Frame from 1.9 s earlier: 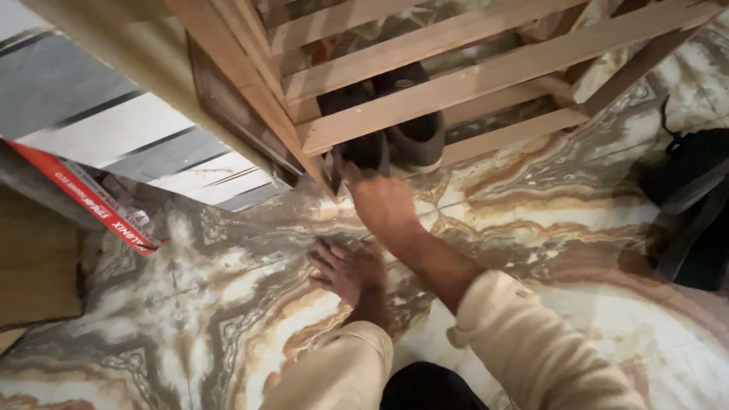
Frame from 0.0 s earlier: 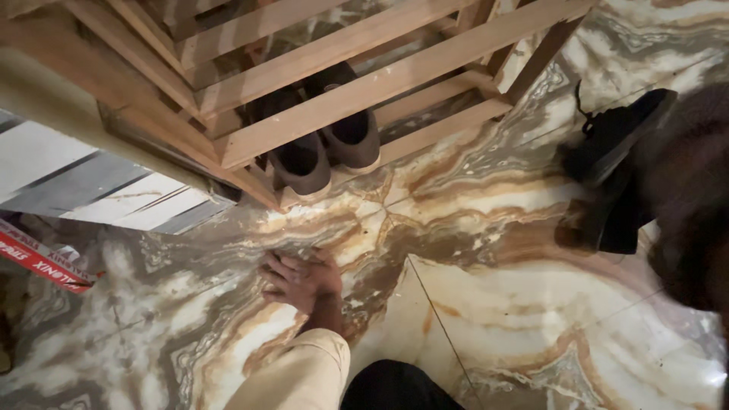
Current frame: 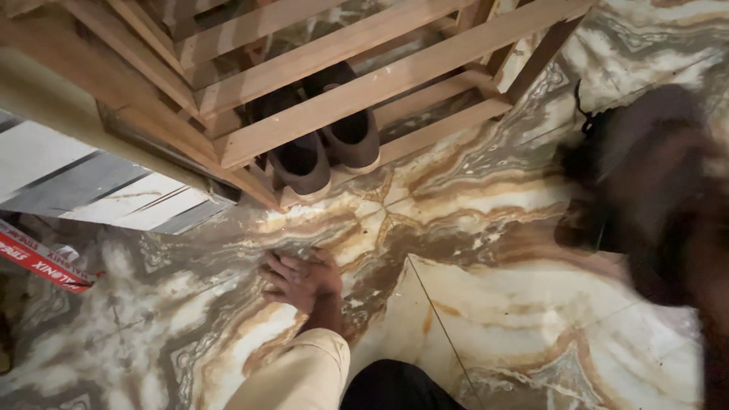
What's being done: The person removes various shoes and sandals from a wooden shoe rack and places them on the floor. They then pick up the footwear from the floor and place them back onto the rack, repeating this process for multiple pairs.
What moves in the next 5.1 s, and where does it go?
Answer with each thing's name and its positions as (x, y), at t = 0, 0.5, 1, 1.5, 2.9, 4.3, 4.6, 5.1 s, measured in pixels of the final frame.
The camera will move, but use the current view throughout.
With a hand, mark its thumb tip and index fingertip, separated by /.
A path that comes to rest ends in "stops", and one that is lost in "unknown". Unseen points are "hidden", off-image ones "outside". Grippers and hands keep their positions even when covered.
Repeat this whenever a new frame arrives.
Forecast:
brown flip-flop: (649, 159) (408, 105) (409, 113) stops
brown flip-flop: hidden (697, 221) (697, 221) (720, 223) (457, 72) (459, 93) stops
black lace-up sneaker: (604, 222) (604, 222) (604, 222) (604, 222) (604, 222) (604, 222) (604, 222) (649, 223)
right hand: (680, 210)/(674, 200) (432, 96)/(428, 85) (489, 157)/(493, 133) (663, 233)/(723, 245) (461, 132)/(480, 105) (493, 229)/(510, 216) (600, 250)/(653, 252) (606, 250)/(616, 252)

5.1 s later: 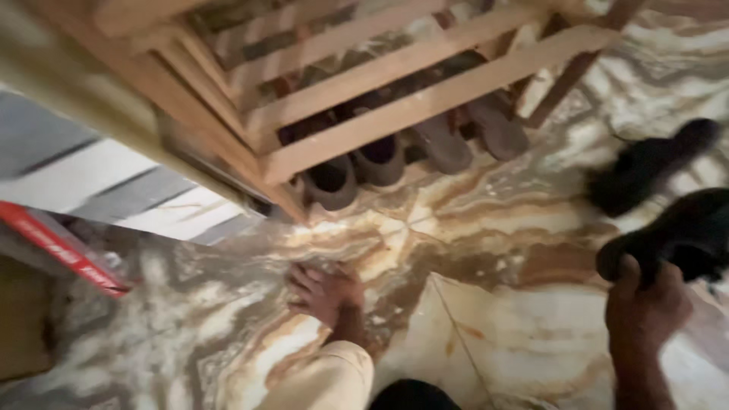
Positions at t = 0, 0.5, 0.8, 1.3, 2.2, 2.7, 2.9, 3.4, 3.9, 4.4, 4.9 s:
black lace-up sneaker: (674, 239) (427, 55) (349, 45) (353, 50) stops
black lace-up sneaker: (649, 166) (649, 166) (649, 166) (649, 166) (539, 123) (274, 99) (260, 83) (270, 84) stops
left hand: (336, 261)/(293, 261) (334, 266)/(293, 268) (333, 267)/(292, 268) (332, 264)/(289, 262) (329, 271)/(287, 271) (331, 269)/(290, 269) (331, 269)/(288, 268) (330, 264)/(291, 265) (332, 262)/(300, 252) (384, 241)/(360, 203) (356, 164)/(335, 139)
right hand: (626, 267)/(637, 269) (431, 144)/(442, 127) (355, 103)/(365, 81) (540, 192)/(577, 166) (513, 251)/(554, 204) (312, 193)/(332, 149) (287, 160)/(299, 114) (377, 175)/(372, 137) (387, 188)/(365, 150) (394, 200)/(370, 155) (398, 198)/(372, 160)

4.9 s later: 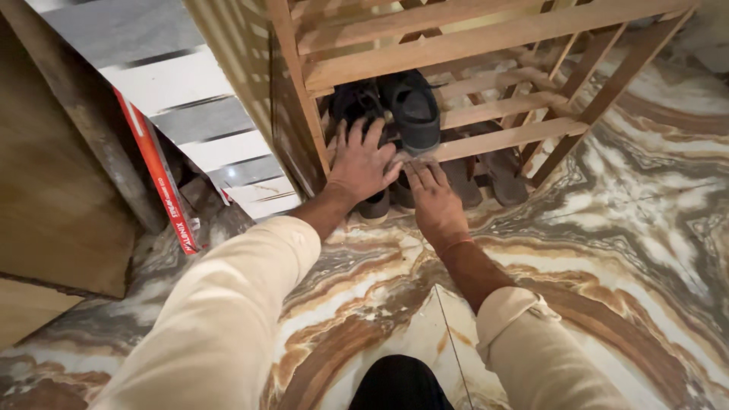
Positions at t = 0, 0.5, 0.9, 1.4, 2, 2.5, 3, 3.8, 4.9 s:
brown flip-flop: (499, 165) (499, 165) (499, 165) (499, 165) (499, 165) (499, 165) (505, 162) (603, 243) (617, 259)
black lace-up sneaker: (410, 109) (410, 109) (412, 107) (461, 135) (715, 290) (697, 285) (669, 273) stops
left hand: (398, 167)/(388, 149) (393, 163)/(387, 151) (395, 159)/(391, 145) (393, 158)/(385, 147) (398, 155)/(388, 145) (396, 157)/(390, 144) (394, 157)/(386, 147) (398, 152)/(386, 142) (389, 156)/(382, 145)
right hand: (421, 195)/(408, 165) (422, 196)/(407, 164) (413, 150)/(428, 113) (457, 214)/(483, 188) (663, 327)/(698, 334) (650, 308)/(691, 304) (491, 191)/(491, 170) (629, 269)/(630, 277) (452, 180)/(456, 169)

